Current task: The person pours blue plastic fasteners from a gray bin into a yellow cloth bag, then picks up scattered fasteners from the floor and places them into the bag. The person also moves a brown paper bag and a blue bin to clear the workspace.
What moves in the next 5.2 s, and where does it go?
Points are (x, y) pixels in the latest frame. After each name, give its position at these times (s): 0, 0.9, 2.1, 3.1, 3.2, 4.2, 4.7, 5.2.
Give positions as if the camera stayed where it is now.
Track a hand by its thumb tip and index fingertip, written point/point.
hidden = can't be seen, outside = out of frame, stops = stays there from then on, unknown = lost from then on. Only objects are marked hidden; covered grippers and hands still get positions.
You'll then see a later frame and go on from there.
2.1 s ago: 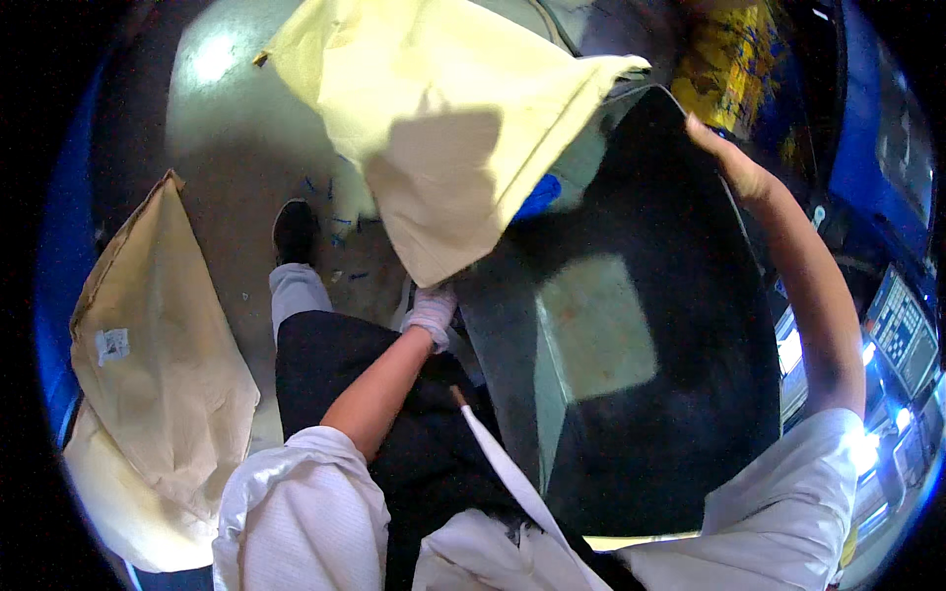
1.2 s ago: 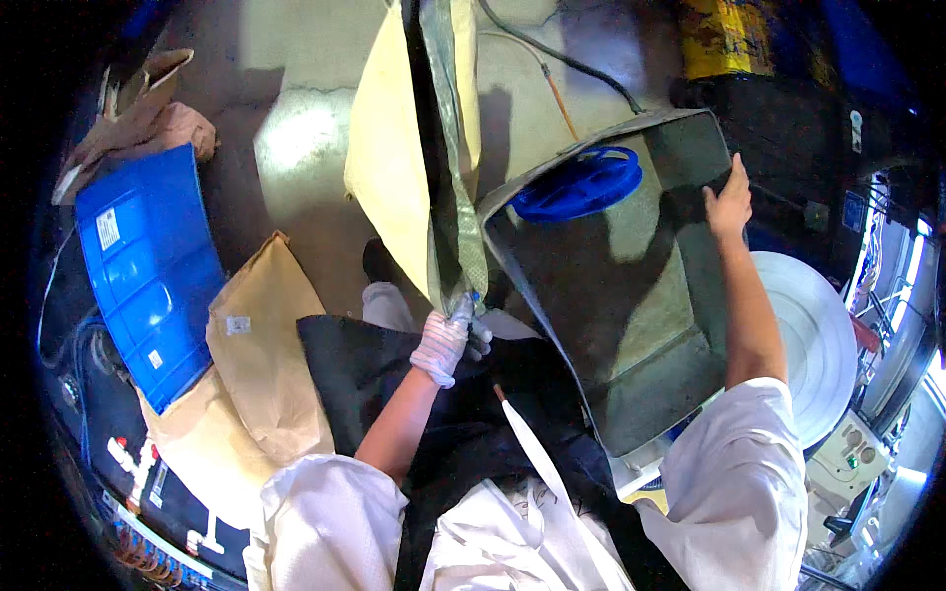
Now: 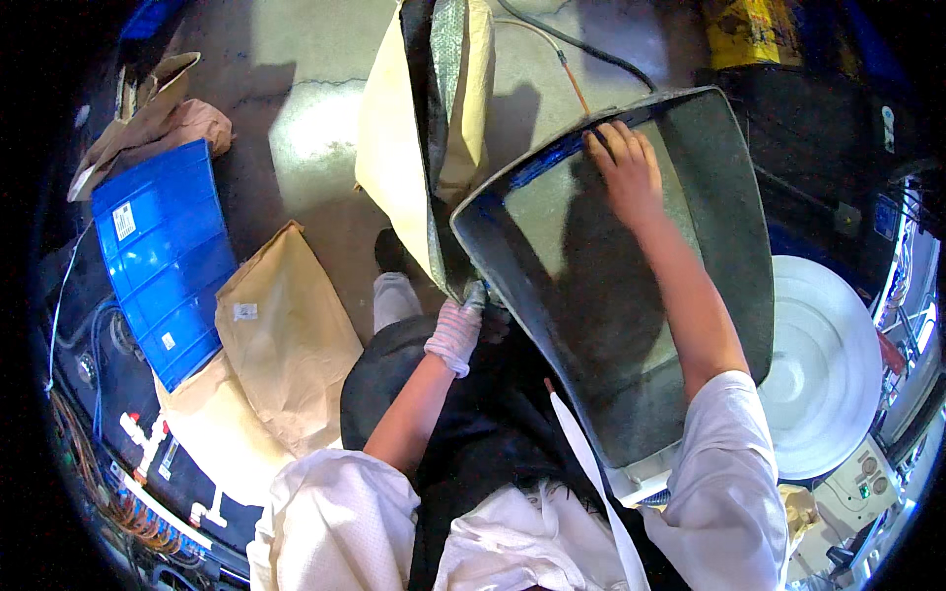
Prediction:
yellow woven bag: (424, 140) (413, 151) (407, 170) (409, 176) (406, 176) (394, 125) (347, 119) (303, 153)
gray metal bin: (621, 273) (621, 273) (621, 273) (621, 273) (621, 273) (631, 262) (648, 243) (525, 116)
blue plastic reel: (550, 158) (620, 208) hidden hidden hidden hidden hidden hidden
left hand: (482, 285)/(486, 293) (433, 292)/(451, 307) (396, 295)/(422, 305) (413, 294)/(435, 311) (413, 294)/(436, 311) (364, 279)/(391, 293) (279, 278)/(295, 291) (252, 276)/(266, 288)
right hand: (610, 165)/(591, 134) (666, 235)/(677, 220) (531, 200)/(537, 185) (505, 212)/(502, 203) (506, 211)/(504, 203) (563, 424)/(579, 385) (635, 386)/(655, 374) (678, 144)/(690, 123)

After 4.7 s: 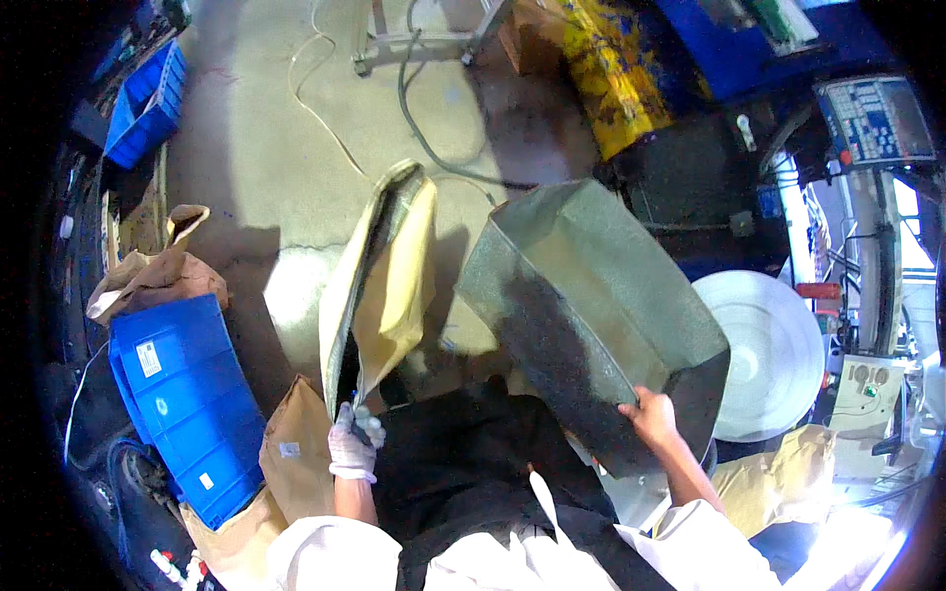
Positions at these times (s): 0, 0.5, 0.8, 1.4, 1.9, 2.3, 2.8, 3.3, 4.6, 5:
yellow woven bag: (378, 281) (342, 312) (344, 306) (351, 356) (339, 353) (313, 309) (267, 358) (268, 334) (292, 301) (292, 301)
gray metal bin: (594, 318) (498, 262) (500, 203) (496, 118) (424, 129) (424, 129) (424, 129) hidden hidden hidden
left hand: (344, 404)/(360, 412) (313, 408)/(328, 416) (322, 432)/(338, 434) (347, 462)/(358, 461) (355, 437)/(377, 444) (238, 444)/(258, 449) (231, 419)/(212, 404) (282, 358)/(251, 343) (390, 428)/(404, 404) (390, 438)/(404, 415)
right hand: (621, 408)/(631, 396) (591, 255)/(595, 239) (584, 177)/(582, 168) (567, 154)/(559, 141) (396, 296)/(411, 281) (284, 255)/(293, 248) (270, 279)/(269, 274) (474, 343)/(473, 345) (441, 380)/(451, 365) (441, 389)/(456, 378)

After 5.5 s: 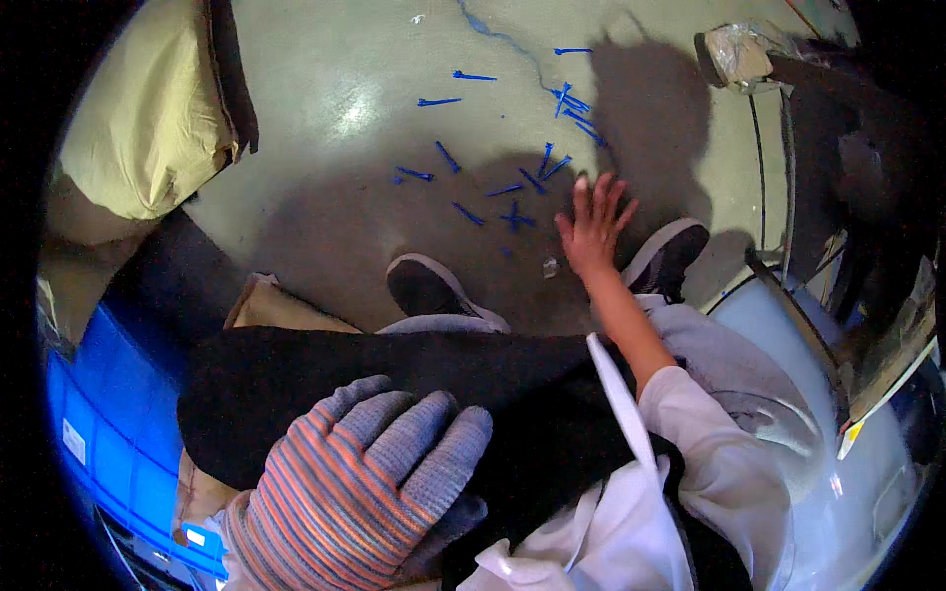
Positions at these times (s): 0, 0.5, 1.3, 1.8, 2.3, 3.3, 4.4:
bunch of blue plastic fasteners: (510, 155) (475, 134) (463, 117) (460, 71) (459, 78) (581, 44) (510, 80)
left hand: (457, 512)/(480, 422) (471, 532)/(477, 454) (471, 530)/(468, 455) (474, 517)/(474, 442) (473, 512)/(469, 431) (403, 262)/(407, 223) (438, 54)/(433, 46)
right hand: (559, 212)/(584, 175) (504, 180)/(482, 133) (464, 222)/(418, 204) (464, 123)/(434, 82) (463, 126)/(431, 79) (580, 23)/(566, 18) (518, 77)/(510, 63)

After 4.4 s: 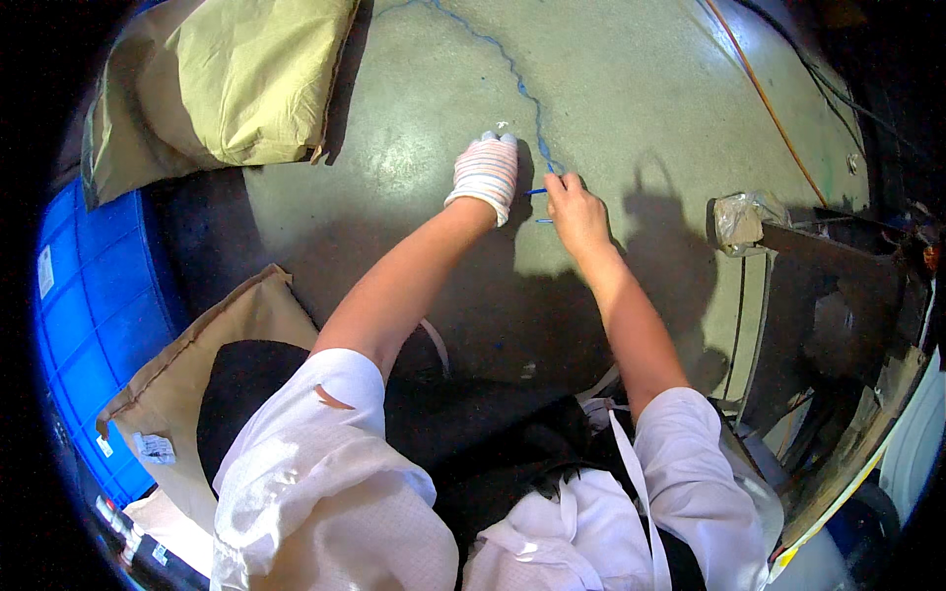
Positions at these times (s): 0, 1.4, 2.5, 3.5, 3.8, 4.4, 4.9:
yellow woven bag: (236, 86) (258, 50) (242, 142) (385, 176) (421, 182) (406, 211) (277, 149)
bunch of blue plastic fasteners: (550, 199) (618, 130) (271, 235) hidden hidden hidden (253, 140)
left hand: (505, 158)/(503, 149) (128, 112)/(115, 127) (508, 307)/(496, 324) (524, 414)/(470, 357) (543, 428)/(504, 389) (481, 420)/(461, 395) (271, 463)/(238, 404)
right hand: (557, 200)/(556, 186) (627, 111)/(614, 98) (249, 239)/(270, 208) (255, 415)/(273, 392) (386, 340)/(390, 323) (271, 448)/(275, 432) unknown

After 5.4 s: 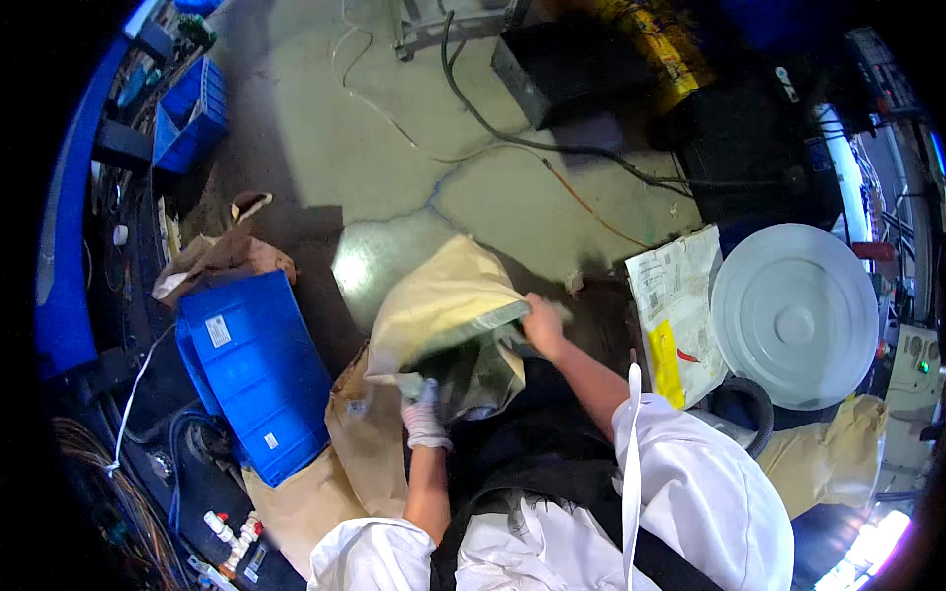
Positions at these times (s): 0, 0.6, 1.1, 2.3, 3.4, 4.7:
yellow woven bag: (448, 328) (455, 360) (459, 267) (514, 131) (502, 150) (519, 143)
left hand: (429, 379)/(421, 373) (374, 405)/(375, 397) (400, 371)/(388, 365) (508, 164)/(500, 162) (547, 189)/(535, 189) (537, 194)/(530, 188)
right hand: (523, 309)/(521, 301) (558, 314)/(555, 315) (535, 170)/(525, 166) (656, 191)/(651, 192) (640, 152)/(642, 150) (503, 151)/(497, 132)

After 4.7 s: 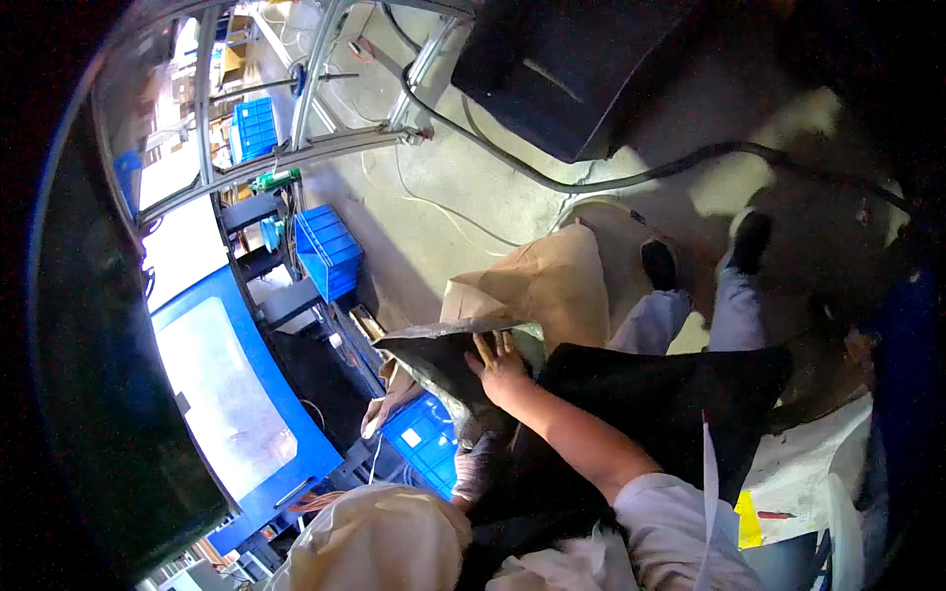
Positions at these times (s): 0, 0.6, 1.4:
yellow woven bag: (510, 318) (469, 347) (447, 398)
left hand: (492, 447)/(495, 429) (463, 411)/(470, 406) (456, 479)/(459, 464)
right hand: (479, 367)/(467, 343) (574, 441)/(581, 428) (500, 425)/(503, 412)

